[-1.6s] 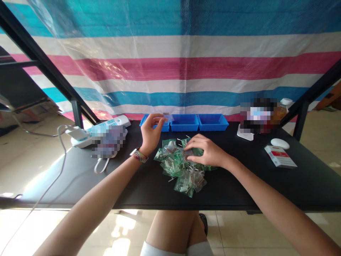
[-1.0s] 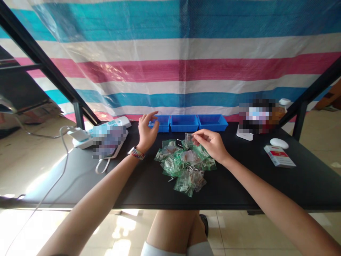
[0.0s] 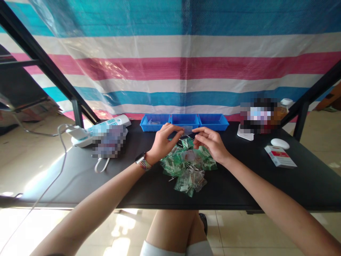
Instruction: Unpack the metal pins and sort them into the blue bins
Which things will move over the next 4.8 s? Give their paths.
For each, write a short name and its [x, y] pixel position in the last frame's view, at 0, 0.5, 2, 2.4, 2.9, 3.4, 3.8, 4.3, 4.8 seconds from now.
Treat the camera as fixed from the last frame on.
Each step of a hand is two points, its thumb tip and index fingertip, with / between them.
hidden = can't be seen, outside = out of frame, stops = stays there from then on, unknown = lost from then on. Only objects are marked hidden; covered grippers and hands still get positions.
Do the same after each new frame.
clear bag of metal pins: [187, 131] [150, 118] hidden hidden hidden hidden hidden hidden hidden
clear bag of metal pins: [189, 155] [187, 155] [190, 137] [169, 119] hidden hidden hidden hidden hidden
clear bag of metal pins: hidden hidden hidden hidden [191, 151] [192, 139] [189, 137] [192, 136] [159, 118]
left hand: [182, 132]/[182, 131] [155, 116]/[152, 112] [186, 139]/[189, 137] [169, 120]/[166, 118] [163, 120]/[163, 116] [189, 144]/[192, 140] [187, 138]/[184, 141] [186, 140]/[192, 136] [161, 114]/[156, 110]
right hand: [194, 137]/[192, 134] [186, 157]/[183, 157] [194, 136]/[192, 128] [189, 154]/[189, 147] [190, 146]/[191, 150] [196, 134]/[193, 136] [194, 137]/[191, 137] [196, 135]/[192, 139] [189, 157]/[186, 156]

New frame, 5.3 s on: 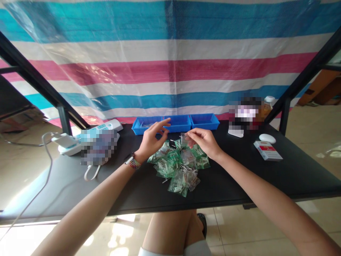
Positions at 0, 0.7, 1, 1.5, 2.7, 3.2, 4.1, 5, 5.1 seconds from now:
clear bag of metal pins: [186, 140] [181, 139] [182, 135] [159, 120] hidden hidden hidden hidden hidden
clear bag of metal pins: hidden hidden hidden [187, 153] [182, 139] [182, 137] hidden hidden hidden
clear bag of metal pins: hidden hidden hidden hidden hidden hidden [185, 154] [182, 139] [181, 140]
left hand: [168, 132]/[169, 120] [178, 139]/[179, 139] [176, 141]/[183, 136] [157, 120]/[154, 116] [179, 140]/[179, 140] [176, 139]/[182, 130] [150, 118]/[151, 115] [181, 143]/[182, 142] [181, 141]/[180, 142]
right hand: [187, 133]/[186, 137] [184, 138]/[183, 143] [186, 136]/[185, 141] [186, 161]/[182, 154] [189, 135]/[184, 136] [186, 137]/[185, 133] [189, 159]/[183, 154] [186, 135]/[182, 138] [186, 136]/[183, 141]

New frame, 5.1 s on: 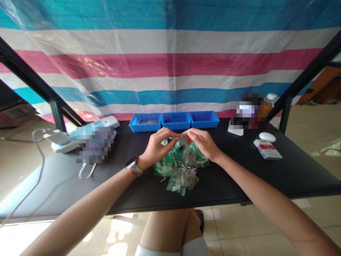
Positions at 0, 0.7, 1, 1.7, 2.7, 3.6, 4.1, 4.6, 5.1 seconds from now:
clear bag of metal pins: [180, 138] [181, 139] [152, 114] hidden hidden hidden hidden hidden hidden
clear bag of metal pins: hidden hidden [186, 154] [183, 136] [183, 135] [150, 124] hidden hidden hidden
left hand: [180, 139]/[178, 140] [176, 138]/[180, 137] [151, 115]/[149, 111] [175, 139]/[181, 130] [180, 140]/[184, 135] [148, 117]/[144, 110] [153, 122]/[153, 115] [155, 123]/[155, 117] [156, 124]/[157, 119]
right hand: [186, 134]/[182, 139] [188, 133]/[184, 141] [189, 159]/[184, 153] [186, 135]/[184, 133] [186, 135]/[184, 127] [180, 156]/[178, 157] [187, 156]/[191, 153] [188, 162]/[189, 158] [189, 155]/[188, 157]

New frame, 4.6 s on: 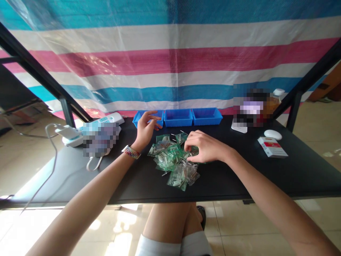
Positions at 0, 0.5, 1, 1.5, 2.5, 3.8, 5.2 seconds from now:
clear bag of metal pins: hidden [188, 154] [185, 136] [184, 136] [165, 116] hidden hidden
clear bag of metal pins: hidden hidden hidden hidden [182, 145] [185, 140] [154, 115]
left hand: [157, 120]/[157, 113] [159, 121]/[159, 115] [181, 142]/[189, 138] [184, 140]/[184, 138] [165, 118]/[166, 120] [181, 145]/[187, 141] [158, 114]/[152, 111]
right hand: [190, 158]/[190, 154] [190, 151]/[189, 153] [186, 134]/[188, 131] [190, 137]/[186, 135] [184, 146]/[184, 145] [185, 136]/[189, 135] [190, 139]/[195, 138]

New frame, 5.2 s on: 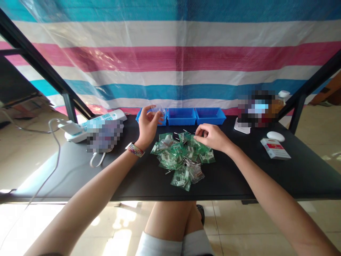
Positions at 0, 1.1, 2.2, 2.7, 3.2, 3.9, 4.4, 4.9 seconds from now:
green bag of metal pins: [196, 142] [199, 131] [187, 136] [188, 129] [212, 112] stops
green bag of metal pins: [207, 156] [207, 156] [207, 156] [207, 156] [207, 156] [214, 163] [187, 136] [180, 125]
left hand: [162, 112]/[157, 109] [172, 126]/[175, 115] [185, 136]/[188, 133] [187, 133]/[184, 128] [180, 126]/[181, 128] [182, 132]/[183, 134] [189, 140]/[191, 133] [182, 127]/[178, 133]
right hand: [194, 138]/[198, 137] [199, 129]/[197, 121] [191, 131]/[189, 128] [186, 137]/[188, 137] [205, 112]/[205, 121] [213, 160]/[218, 159] [187, 132]/[188, 131] [191, 134]/[181, 122]

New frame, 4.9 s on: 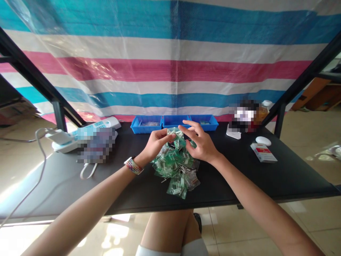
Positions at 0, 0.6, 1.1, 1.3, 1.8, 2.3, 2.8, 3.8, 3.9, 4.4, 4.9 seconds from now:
green bag of metal pins: [175, 135] [181, 132] [179, 133] [179, 134] [204, 121] stops
green bag of metal pins: hidden hidden hidden hidden [195, 149] [194, 148] [192, 142] [178, 142] [177, 141] [180, 142] [177, 135]
left hand: [177, 135]/[173, 141] [171, 137]/[176, 125] [176, 135]/[171, 141] [177, 136]/[171, 144] [174, 134]/[176, 142] [178, 139]/[176, 146] [178, 140]/[179, 141] [177, 134]/[174, 132] [174, 132]/[175, 129] [173, 140]/[181, 135] [178, 137]/[168, 146]
right hand: [186, 141]/[176, 130] [183, 134]/[182, 128] [182, 137]/[182, 137] [181, 139]/[185, 141] [208, 118]/[207, 128] [191, 151]/[196, 145] [191, 140]/[195, 140] [183, 143]/[178, 139] [182, 140]/[179, 139] stops

